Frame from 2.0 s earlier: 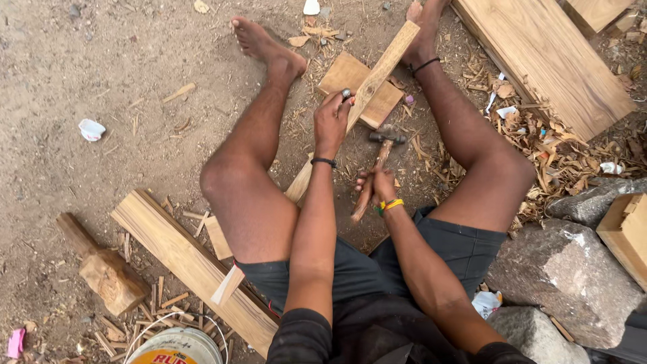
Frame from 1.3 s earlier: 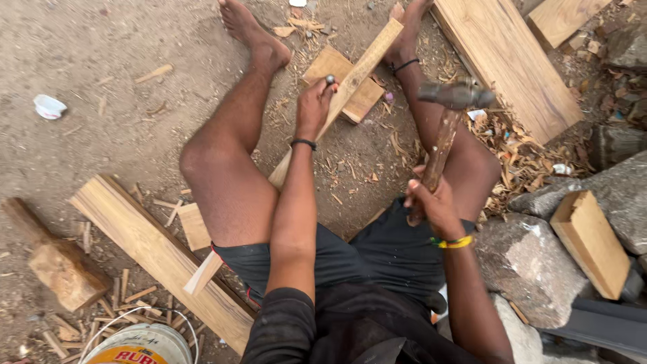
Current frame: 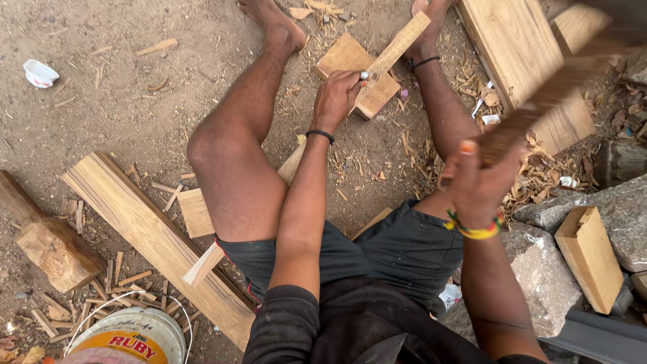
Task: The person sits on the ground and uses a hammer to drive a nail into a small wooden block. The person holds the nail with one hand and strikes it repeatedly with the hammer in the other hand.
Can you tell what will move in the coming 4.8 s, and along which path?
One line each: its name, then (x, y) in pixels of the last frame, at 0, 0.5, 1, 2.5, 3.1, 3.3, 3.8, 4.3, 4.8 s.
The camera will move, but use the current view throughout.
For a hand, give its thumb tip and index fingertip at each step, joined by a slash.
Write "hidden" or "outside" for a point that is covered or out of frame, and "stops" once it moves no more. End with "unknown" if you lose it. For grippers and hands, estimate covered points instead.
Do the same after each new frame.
hammer with wooden handle: (551, 93) (474, 101) (577, 135) (430, 125) (560, 127) (405, 109) (571, 136) (406, 115) (562, 127)
metal nail-like punch: (362, 77) (361, 76) (367, 79) (346, 77) (358, 79) (358, 79) (356, 79) (361, 83) (356, 80)
right hand: (470, 141)/(493, 123) (443, 154)/(453, 153) (526, 135)/(560, 117) (426, 172)/(439, 167) (497, 149)/(511, 131) (407, 151)/(426, 148) (491, 163)/(502, 153) (413, 152)/(433, 147) (491, 161)/(501, 153)

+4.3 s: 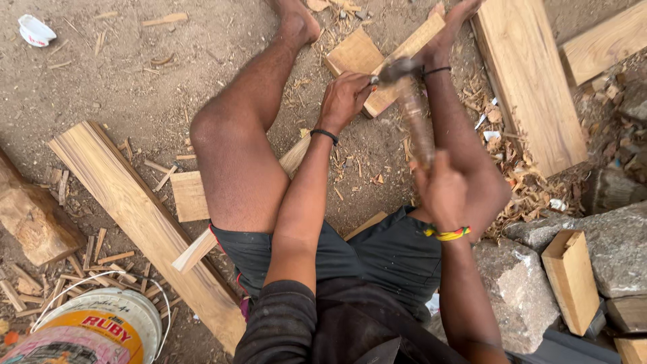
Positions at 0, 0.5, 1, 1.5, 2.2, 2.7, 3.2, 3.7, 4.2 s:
hammer with wooden handle: (416, 119) (572, 151) (406, 119) (538, 132) (401, 116) (611, 176) (422, 130) (595, 189) (411, 135)
metal nail-like punch: (373, 81) (368, 78) (366, 76) (364, 75) (364, 80) (364, 83) (367, 83) (366, 87) (368, 93)
left hand: (370, 87)/(372, 80) (369, 86)/(368, 81) (368, 88)/(372, 83) (366, 80)/(365, 73) (361, 87)/(361, 79) (365, 91)/(366, 85) (365, 89)/(367, 86) (365, 94)/(366, 87) (363, 98)/(366, 91)
right hand: (417, 157)/(437, 154) (499, 176)/(508, 168) (413, 167)/(430, 160) (471, 177)/(486, 167) (399, 168)/(415, 169) (532, 168)/(544, 164) (411, 174)/(424, 177) (523, 183)/(530, 176) (408, 181)/(421, 179)

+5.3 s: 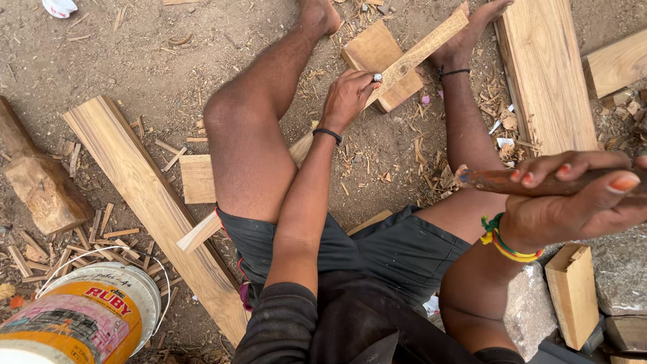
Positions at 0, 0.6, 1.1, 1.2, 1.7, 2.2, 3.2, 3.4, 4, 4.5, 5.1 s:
hammer with wooden handle: (596, 182) (419, 125) (571, 150) (451, 109) (519, 132) (474, 123) (570, 162) (595, 184) (459, 131) (567, 171) (472, 130)
right hand: (611, 187)/(625, 160) (408, 158)/(418, 159) (541, 163)/(538, 138) (435, 144)/(446, 136) (475, 161)/(474, 153) (449, 150)/(463, 149) (508, 158)/(519, 154) (546, 169)/(565, 158) (430, 159)/(439, 157) (612, 187)/(603, 162) (440, 155)/(444, 154)

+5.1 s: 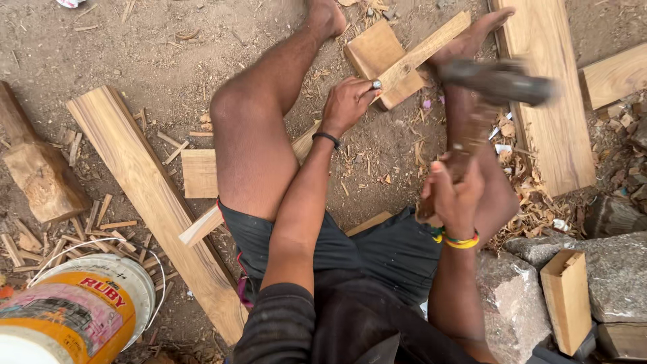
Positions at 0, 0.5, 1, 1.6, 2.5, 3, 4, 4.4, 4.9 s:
hammer with wooden handle: (470, 139) (559, 183) (416, 147) (479, 129) (592, 181) (450, 130) (438, 137) (600, 204) (408, 133)
metal nail-like punch: (375, 86) (378, 90) (383, 94) (356, 80) (368, 84) (368, 79) (365, 88) (368, 89) (362, 85)
left hand: (374, 90)/(376, 86) (377, 95)/(377, 90) (379, 99)/(382, 89) (360, 86)/(360, 81) (367, 91)/(368, 85) (366, 88)/(367, 84) (365, 93)/(366, 90) stops
right hand: (438, 161)/(442, 160) (583, 187)/(586, 164) (405, 168)/(412, 173) (439, 177)/(444, 165) (491, 179)/(520, 169) (424, 178)/(439, 168) (422, 178)/(434, 180) (518, 195)/(533, 186) (406, 175)/(424, 176)

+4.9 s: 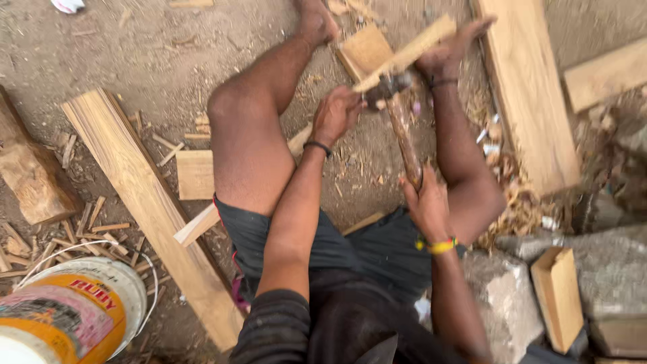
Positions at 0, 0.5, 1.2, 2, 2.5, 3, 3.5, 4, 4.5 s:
hammer with wooden handle: (402, 136) (519, 139) (393, 141) (556, 167) (449, 139) (564, 193) (398, 150) (354, 190) (354, 190)
metal nail-like punch: (356, 93) (350, 89) (354, 95) (356, 95) (353, 94) (355, 98) (351, 99) (337, 95) (324, 102)
long narrow wooden strip: (301, 141) (301, 141) (301, 141) (301, 141) (301, 141) (301, 141) (301, 141) (291, 149) (286, 152)
left hand: (361, 103)/(363, 96) (351, 96)/(350, 90) (351, 97)/(355, 88) (355, 100)/(356, 97) (355, 100)/(354, 96) (355, 103)/(353, 102) (351, 101)/(352, 96) (337, 99)/(337, 95) (328, 106)/(328, 101)
right hand: (403, 176)/(419, 177) (461, 185)/(471, 184) (397, 178)/(411, 174) (486, 178)/(501, 172) (426, 184)/(434, 180) (528, 193)/(539, 176) (394, 188)/(402, 191) (374, 167)/(386, 167) (351, 112)/(383, 77)

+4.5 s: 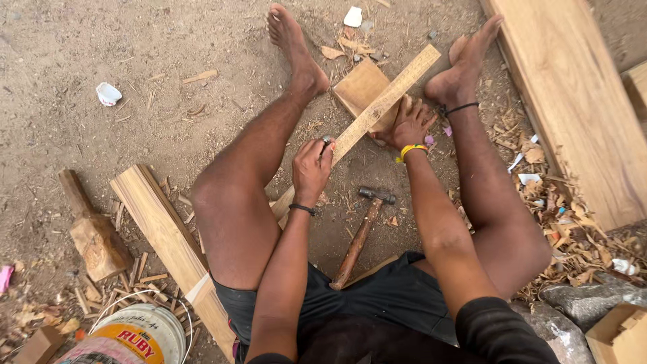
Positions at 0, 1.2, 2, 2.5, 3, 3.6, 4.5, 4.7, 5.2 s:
hammer with wooden handle: (361, 235) (361, 235) (372, 234) (403, 182) (420, 160) (457, 184) (396, 163) (410, 173) (502, 267)
metal nail-like punch: (326, 143) (358, 101) (369, 100) (366, 104) (357, 113) (389, 107) (391, 102) (392, 101) (394, 107)
long narrow wooden strip: (287, 200) (307, 182) (310, 182) (311, 184) (303, 197) (316, 189) stops
left hand: (329, 146)/(330, 141) (363, 106)/(364, 101) (374, 103)/(373, 99) (372, 108)/(372, 102) (363, 117)/(366, 112) (388, 112)/(390, 106) (393, 110)/(395, 102) (392, 109)/(393, 102) (392, 114)/(394, 108)
right hand: (371, 138)/(404, 96) (394, 175)/(410, 175) (386, 224)/(386, 227) (409, 197)/(414, 183) (413, 184)/(421, 178) (445, 208)/(461, 201) (434, 194)/(454, 192) (437, 206)/(454, 205) (542, 221)/(559, 207)

